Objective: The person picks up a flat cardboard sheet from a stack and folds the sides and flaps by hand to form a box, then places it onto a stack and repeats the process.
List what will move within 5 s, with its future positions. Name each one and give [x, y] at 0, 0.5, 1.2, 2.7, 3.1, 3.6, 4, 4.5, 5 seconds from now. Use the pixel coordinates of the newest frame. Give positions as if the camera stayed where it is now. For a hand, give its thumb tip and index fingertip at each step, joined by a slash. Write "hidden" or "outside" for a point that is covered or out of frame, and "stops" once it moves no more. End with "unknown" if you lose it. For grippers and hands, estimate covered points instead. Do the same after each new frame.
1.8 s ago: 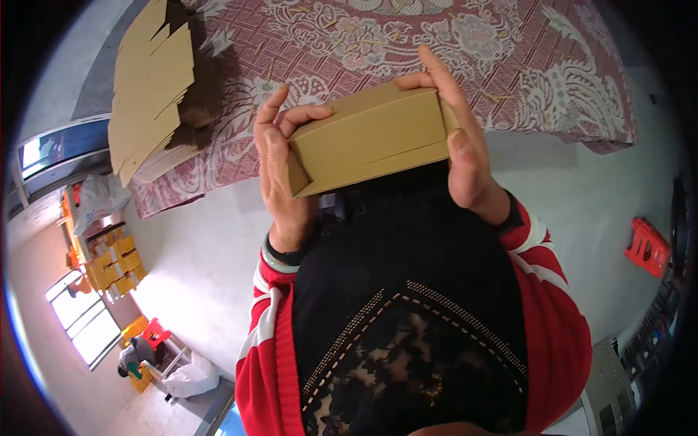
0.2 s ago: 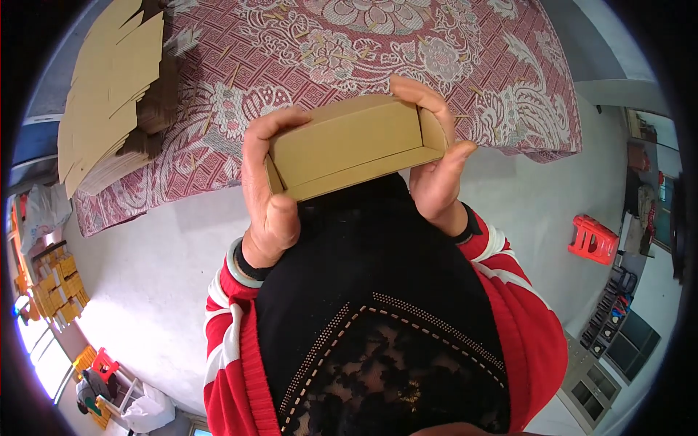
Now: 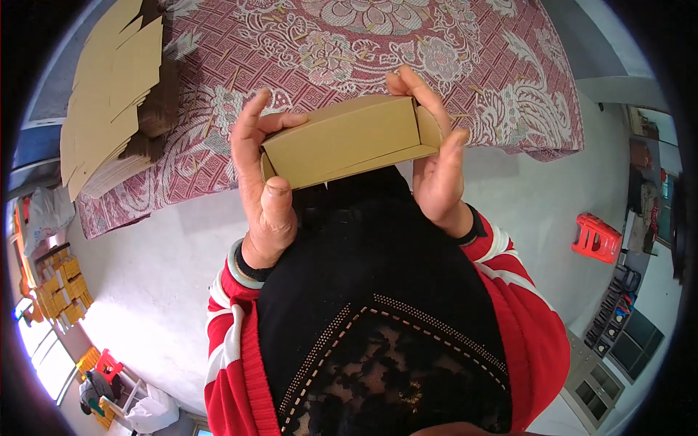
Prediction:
folded brown cardboard box: [347, 142] [351, 135] [344, 139] [332, 111] [334, 102] [332, 105] [307, 56] [424, 2] outside
left hand: [275, 184]/[266, 95] [277, 170]/[270, 94] [277, 135]/[277, 99] [258, 80]/[278, 71] [250, 72]/[272, 65] [242, 89]/[263, 73] [192, 54]/[245, 32] [290, 14]/[327, 14] [236, 115]/[243, 111]
right hand: [471, 136]/[409, 72] [465, 137]/[404, 56] [415, 96]/[409, 51] [382, 55]/[348, 44] [375, 48]/[344, 40] [362, 37]/[332, 43] [399, 42]/[369, 35] [453, 42]/[427, 33] outside

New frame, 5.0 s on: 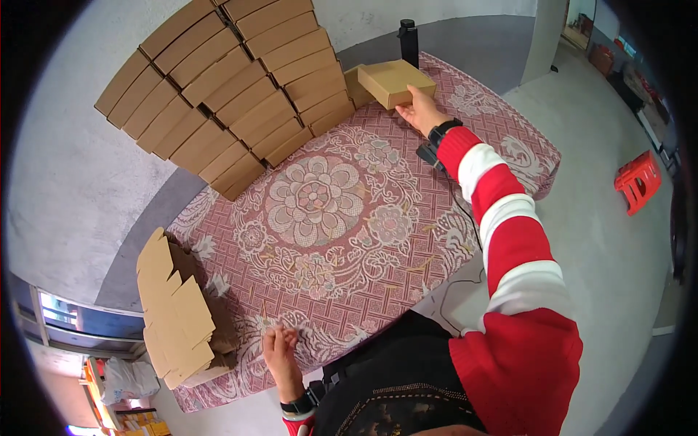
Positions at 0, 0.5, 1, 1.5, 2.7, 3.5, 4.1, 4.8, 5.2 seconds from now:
folded brown cardboard box: [395, 83] [371, 75] [364, 72] [373, 71] [352, 105] stops
die-cut cardboard sheet: [172, 311] [172, 311] [172, 311] [172, 311] [172, 311] [176, 314] [177, 310] [169, 291] [165, 315]
left hand: [276, 332]/[280, 326] [286, 334]/[285, 333] [288, 335]/[287, 332] [290, 336]/[291, 333] [288, 330]/[295, 329] [250, 375]/[252, 372] [180, 377]/[172, 385] [173, 361]/[171, 358] [176, 369]/[173, 363]
right hand: [405, 84]/[404, 92] [372, 76]/[385, 80] [371, 87]/[370, 94] [394, 69]/[405, 71] [365, 134]/[368, 141] [206, 290]/[217, 290] [205, 281]/[213, 279] [208, 293]/[215, 288] [199, 320]/[196, 316]

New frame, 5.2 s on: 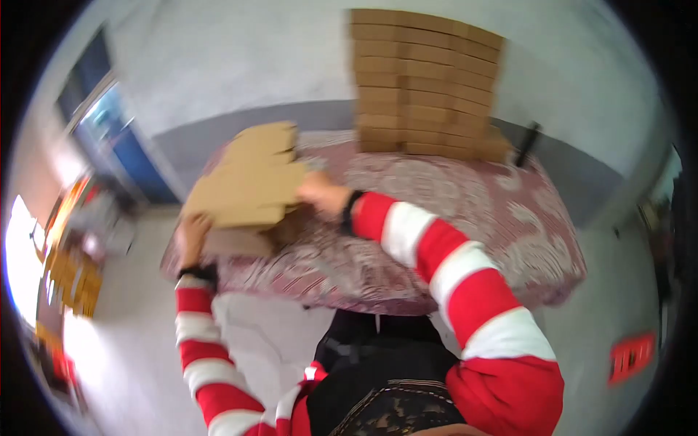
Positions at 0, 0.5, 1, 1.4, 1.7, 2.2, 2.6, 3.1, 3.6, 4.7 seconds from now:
die-cut cardboard sheet: [251, 178] [268, 167] [272, 169] [269, 168] [259, 166] [269, 166] [264, 172] [261, 165] [248, 158] [281, 146]
left hand: [217, 220]/[218, 214] [233, 206]/[228, 204] [239, 207]/[230, 202] [236, 209]/[226, 204] [200, 210]/[200, 205] [210, 206]/[213, 207] [206, 203]/[211, 202] [196, 211]/[211, 201] [203, 202]/[200, 191] [218, 183]/[214, 170]
right hand: [303, 192]/[299, 190] [318, 162]/[321, 167] [323, 163]/[325, 165] [326, 171]/[329, 174] [314, 162]/[317, 166] [325, 164]/[329, 174] [300, 210]/[300, 189] [289, 208]/[292, 190] [282, 187]/[285, 172] [239, 186]/[241, 172]

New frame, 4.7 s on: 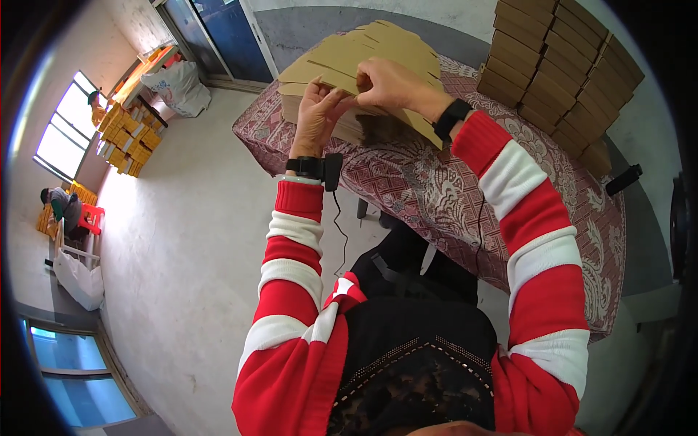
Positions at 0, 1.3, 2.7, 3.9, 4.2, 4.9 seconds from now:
die-cut cardboard sheet: [395, 71] [428, 116] [561, 155] [475, 211] stops
die-cut cardboard sheet: [354, 63] [395, 66] [374, 73] [372, 92] stops
left hand: [335, 89]/[331, 74] [406, 111]/[399, 85] [337, 85]/[337, 85] [407, 220]/[395, 211] [412, 223]/[405, 220] [400, 215]/[402, 211]
right hand: [358, 99]/[362, 85] [415, 125]/[402, 81] [584, 202]/[589, 180] [529, 266]/[532, 261] [519, 276]/[522, 274] [519, 268]/[516, 269]

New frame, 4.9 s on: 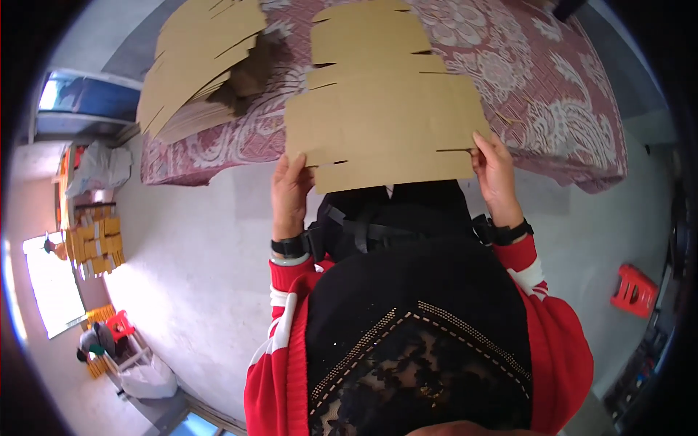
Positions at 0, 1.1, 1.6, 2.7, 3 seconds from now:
die-cut cardboard sheet: [382, 104] [379, 98] [379, 100] [371, 103] [390, 124]
left hand: [299, 154]/[302, 147] [314, 143]/[323, 140] [318, 144]/[323, 138] [285, 135]/[293, 127] [292, 130]/[300, 121]
right hand: [479, 134]/[476, 137] [480, 126]/[463, 119] [473, 128]/[457, 123] [523, 146]/[525, 172] [606, 346]/[591, 315]

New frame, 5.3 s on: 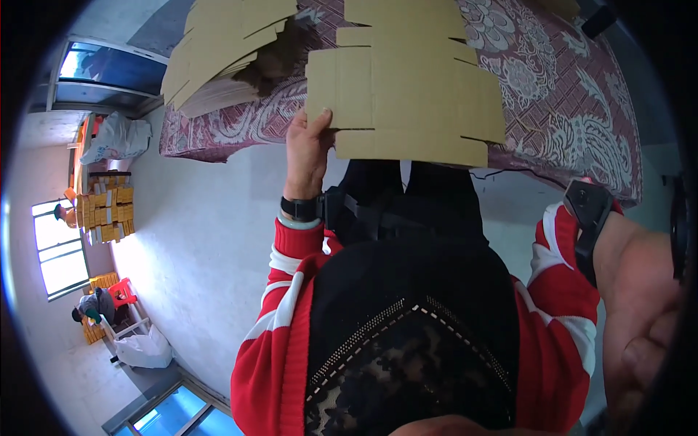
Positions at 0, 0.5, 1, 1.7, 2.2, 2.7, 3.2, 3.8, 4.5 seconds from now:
die-cut cardboard sheet: [404, 87] [404, 85] [439, 96] [460, 108] [462, 111] [466, 125] [467, 133] [460, 131] [459, 127]
left hand: [326, 111]/[331, 100] [326, 119]/[329, 107] [330, 107]/[339, 92] [375, 103]/[373, 90] [370, 118]/[358, 95] [369, 117]/[356, 81] [361, 125]/[364, 76] [376, 88]/[372, 78] [386, 86]/[384, 82]

